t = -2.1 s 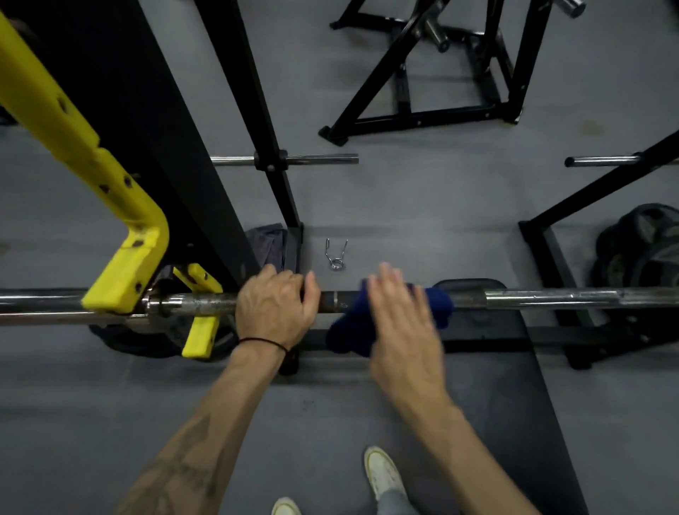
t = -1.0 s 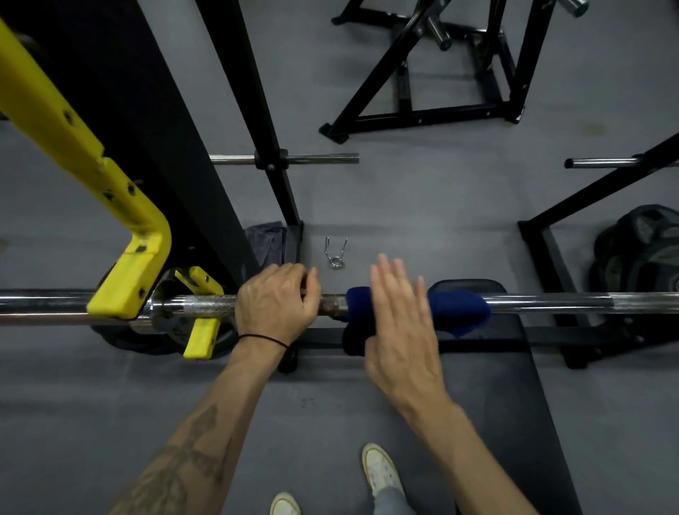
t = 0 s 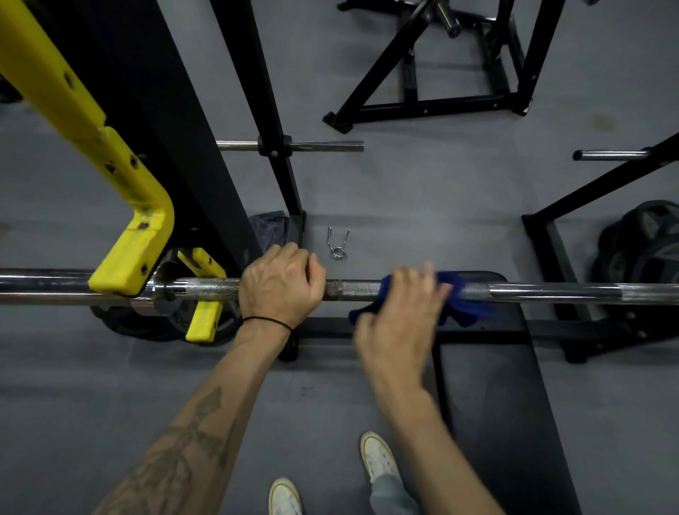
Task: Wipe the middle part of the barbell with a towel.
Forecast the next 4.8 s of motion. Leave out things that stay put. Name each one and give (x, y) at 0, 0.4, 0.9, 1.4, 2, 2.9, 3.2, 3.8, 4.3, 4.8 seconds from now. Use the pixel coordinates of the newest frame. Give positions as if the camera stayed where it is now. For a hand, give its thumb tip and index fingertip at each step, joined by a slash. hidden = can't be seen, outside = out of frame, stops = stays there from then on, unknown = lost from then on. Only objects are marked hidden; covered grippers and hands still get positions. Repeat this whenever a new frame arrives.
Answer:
dark blue towel: (424, 299) (419, 309) (448, 306) (443, 308) (413, 318) (444, 315) (435, 314) (424, 303) (459, 313) (469, 313)
steel barbell: (556, 292) (561, 299) (568, 298) (566, 304) (560, 311) (558, 286) (552, 286) stops
left hand: (309, 255)/(299, 276) (309, 255)/(302, 257) (321, 256)/(302, 225) (321, 254)/(301, 225) (338, 280)/(329, 253) (336, 270)/(315, 248) (338, 271)/(318, 249) (347, 269)/(311, 282) (357, 271)/(338, 266) (366, 265)/(343, 236)
right hand: (371, 325)/(398, 275) (422, 335)/(443, 273) (410, 322)/(438, 275) (370, 328)/(394, 269) (435, 319)/(432, 273) (454, 329)/(459, 272) (359, 325)/(367, 271) (416, 329)/(419, 275) (391, 325)/(397, 274) (389, 318)/(399, 268)

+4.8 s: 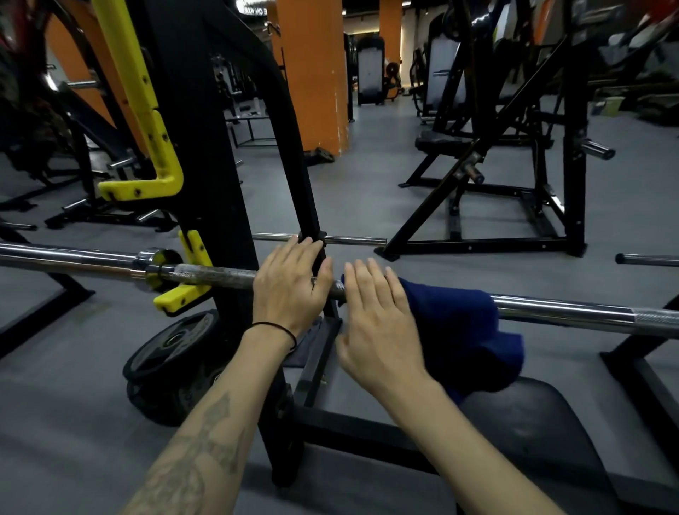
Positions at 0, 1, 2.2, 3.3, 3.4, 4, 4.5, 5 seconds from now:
dark blue towel: (440, 332) (491, 338) (467, 327) (475, 329) (463, 323) (470, 322) (491, 340) (565, 349)
steel barbell: (541, 310) (545, 312) (542, 312) (525, 309) (527, 310) (533, 310) (530, 310) (538, 311)
left hand: (325, 259)/(316, 244) (318, 259)/(300, 293) (332, 262)/(329, 284) (329, 261)/(323, 286) (330, 261)/(326, 283) (368, 258)/(360, 274) (362, 261)/(358, 276) (388, 252)/(375, 278)
right hand: (349, 331)/(357, 267) (368, 337)/(400, 272) (369, 334)/(377, 266) (373, 327)/(384, 266) (398, 334)/(404, 271) (401, 331)/(409, 274) (396, 340)/(408, 273) (447, 332)/(456, 276)

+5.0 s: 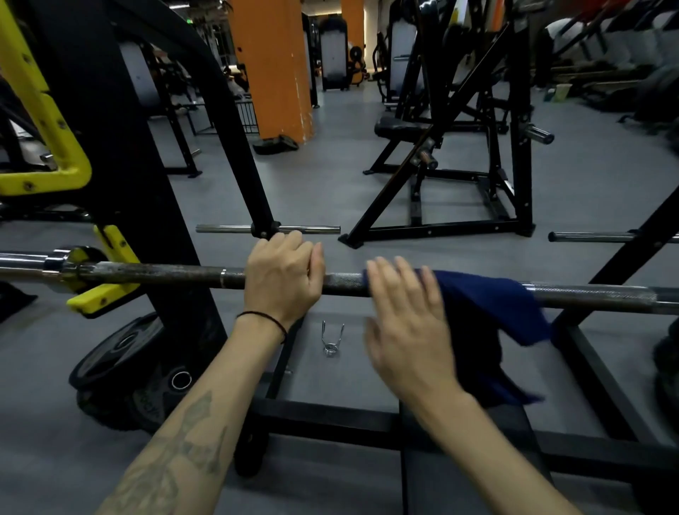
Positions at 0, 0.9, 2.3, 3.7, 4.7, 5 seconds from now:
dark blue towel: (472, 324) (425, 318) (495, 326) (468, 317) (552, 307) (388, 303)
left hand: (313, 240)/(302, 266) (306, 242)/(299, 265) (305, 253)/(298, 268) (305, 250)/(299, 261) (300, 252)/(295, 272) (301, 254)/(294, 275)
right hand: (372, 315)/(377, 261) (315, 311)/(327, 255) (373, 313)/(390, 258) (460, 293)/(464, 271) (485, 268)/(485, 291) (349, 268)/(363, 288)

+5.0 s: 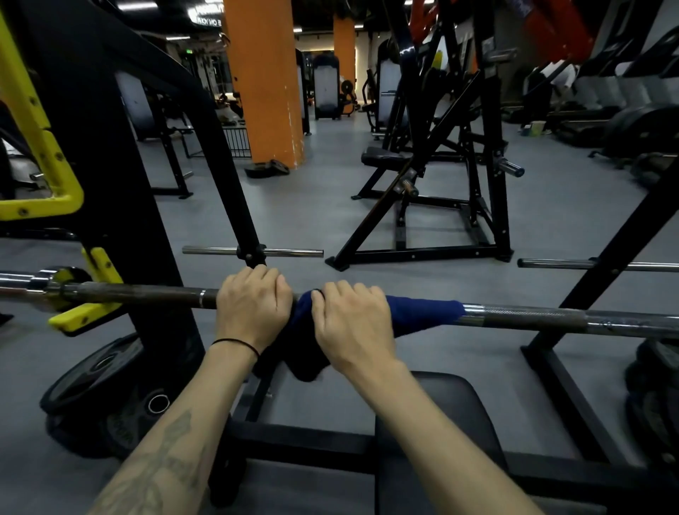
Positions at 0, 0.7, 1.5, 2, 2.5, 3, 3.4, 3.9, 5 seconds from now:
dark blue towel: (355, 324) (345, 334) (357, 327) (459, 333) (471, 337) (376, 324) (504, 337) (407, 333) (505, 336)
steel barbell: (408, 311) (410, 311) (407, 309) (418, 312) (422, 311) (409, 310) (423, 311) stops
left hand: (276, 277)/(269, 297) (284, 273)/(272, 292) (307, 263)/(298, 290) (309, 262)/(301, 292) (309, 276)/(303, 294) (305, 277)/(305, 267) (307, 276)/(307, 267) (303, 277)/(304, 270) (303, 278)/(305, 273)
right hand: (319, 292)/(333, 310) (313, 289)/(328, 307) (327, 282)/(342, 308) (436, 291)/(440, 312) (469, 306)/(476, 305) (346, 297)/(357, 304) (458, 296)/(458, 305) (406, 307)/(419, 300) (488, 304)/(497, 301)

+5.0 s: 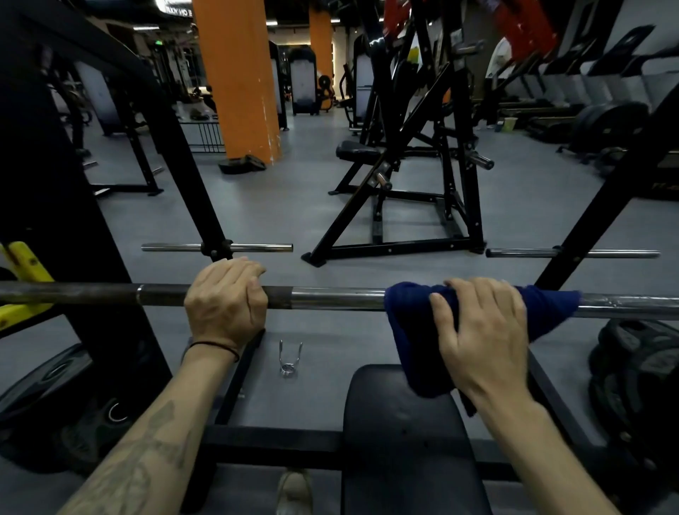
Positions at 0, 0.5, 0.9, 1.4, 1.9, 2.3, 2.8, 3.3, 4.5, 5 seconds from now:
dark blue towel: (462, 324) (343, 324) (494, 315) (397, 327) (428, 321) (490, 332) (392, 328) (486, 323) (463, 329) (421, 327)
steel barbell: (377, 299) (375, 300) (410, 301) (406, 299) (421, 302) (423, 302) (424, 302) (426, 302) (431, 303) (435, 302)
left hand: (249, 270)/(256, 265) (262, 271)/(263, 274) (334, 269)/(314, 300) (323, 272)/(313, 274) (325, 266)/(315, 283) (317, 266)/(310, 278) (318, 267)/(310, 280) (319, 267)/(311, 289) (324, 306)/(324, 294) (338, 296)/(321, 297)
right hand: (444, 292)/(455, 289) (292, 297)/(313, 295) (455, 289)/(462, 297) (402, 296)/(417, 299) (364, 292)/(371, 297) (479, 295)/(486, 297) (357, 307)/(366, 288) (399, 290)/(403, 290) (458, 293)/(468, 294) (370, 290)/(380, 295)

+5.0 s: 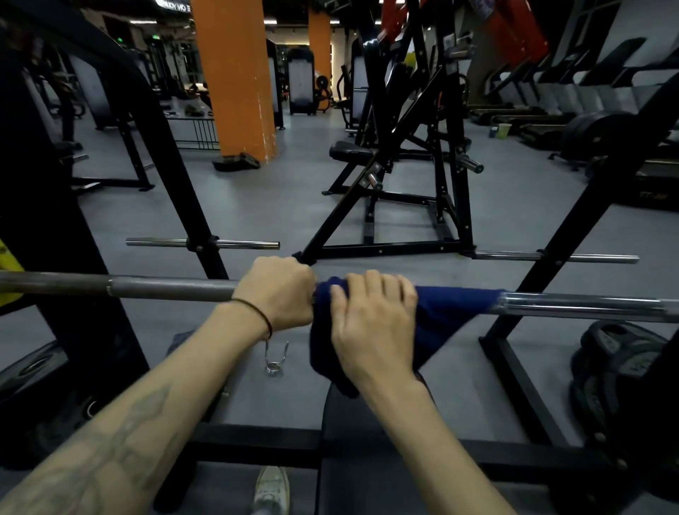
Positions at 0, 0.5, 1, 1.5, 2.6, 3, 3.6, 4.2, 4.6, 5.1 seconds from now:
dark blue towel: (393, 323) (449, 333) (388, 329) (479, 318) (439, 329) (479, 321) (522, 326) (429, 318) (435, 330) (451, 322)
steel barbell: (408, 298) (434, 302) (431, 300) (439, 300) (446, 302) (449, 302) (449, 302) (454, 301) stops
left hand: (314, 291)/(296, 291) (339, 264)/(322, 277) (340, 265)/(323, 279) (329, 262)/(320, 291) (331, 266)/(318, 293) (330, 264)/(321, 293) (328, 263)/(319, 294) (359, 264)/(337, 292) (371, 256)/(337, 292) (357, 253)/(341, 282)
right hand: (343, 285)/(355, 291) (444, 294)/(451, 291) (391, 295)/(403, 285) (419, 285)/(426, 272) (461, 289)/(467, 287) (424, 278)/(420, 287) (543, 286)/(536, 303) (389, 327)/(404, 282) (466, 285)/(483, 300) (393, 275)/(396, 299)

